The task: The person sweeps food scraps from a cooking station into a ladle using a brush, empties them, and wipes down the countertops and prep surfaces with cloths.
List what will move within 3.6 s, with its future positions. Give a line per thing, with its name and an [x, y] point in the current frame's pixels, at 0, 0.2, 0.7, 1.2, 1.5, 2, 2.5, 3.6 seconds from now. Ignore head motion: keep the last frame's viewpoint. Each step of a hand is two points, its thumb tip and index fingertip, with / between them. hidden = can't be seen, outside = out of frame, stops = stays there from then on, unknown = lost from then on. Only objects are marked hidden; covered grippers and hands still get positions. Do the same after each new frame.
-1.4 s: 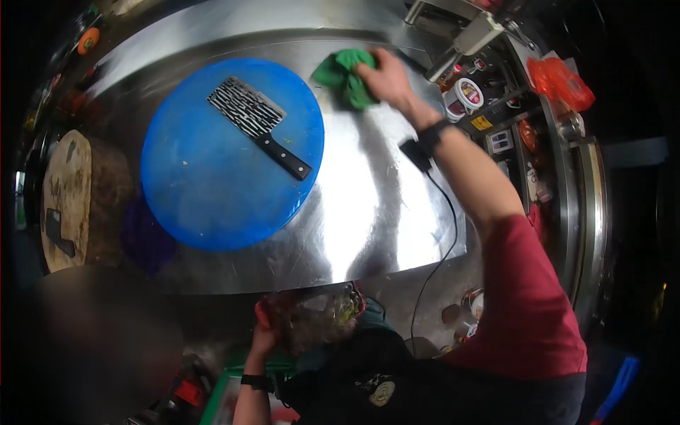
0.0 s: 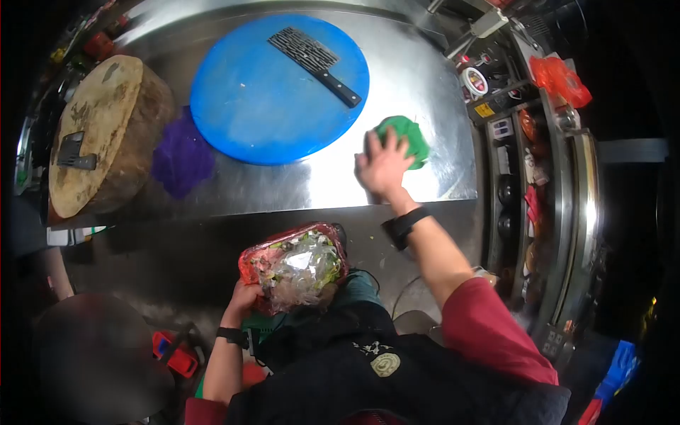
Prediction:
green cloth: [404, 139] [325, 182] [490, 186] [417, 83] [454, 68] [303, 181] [155, 159] [417, 102]
purple cloth: [182, 157] [182, 157] [182, 157] [182, 157] [182, 157] [182, 157] [182, 164] [414, 104]
red plastic basket of food scraps: [294, 267] [292, 272] [305, 259] [327, 260] [332, 256] [319, 272] [256, 301] [225, 295]
left hand: [263, 292]/[265, 275] [264, 293]/[267, 276] [274, 289]/[275, 276] [310, 286]/[303, 271] [321, 282]/[311, 265] [311, 310]/[299, 297] [256, 339]/[247, 328] [228, 339]/[220, 329]
right hand: [361, 158]/[371, 136] [319, 216]/[305, 190] [492, 179]/[492, 166] [416, 107]/[409, 94] [443, 81]/[447, 78] [319, 188]/[297, 170] [162, 173]/[149, 144] [427, 120]/[424, 87]

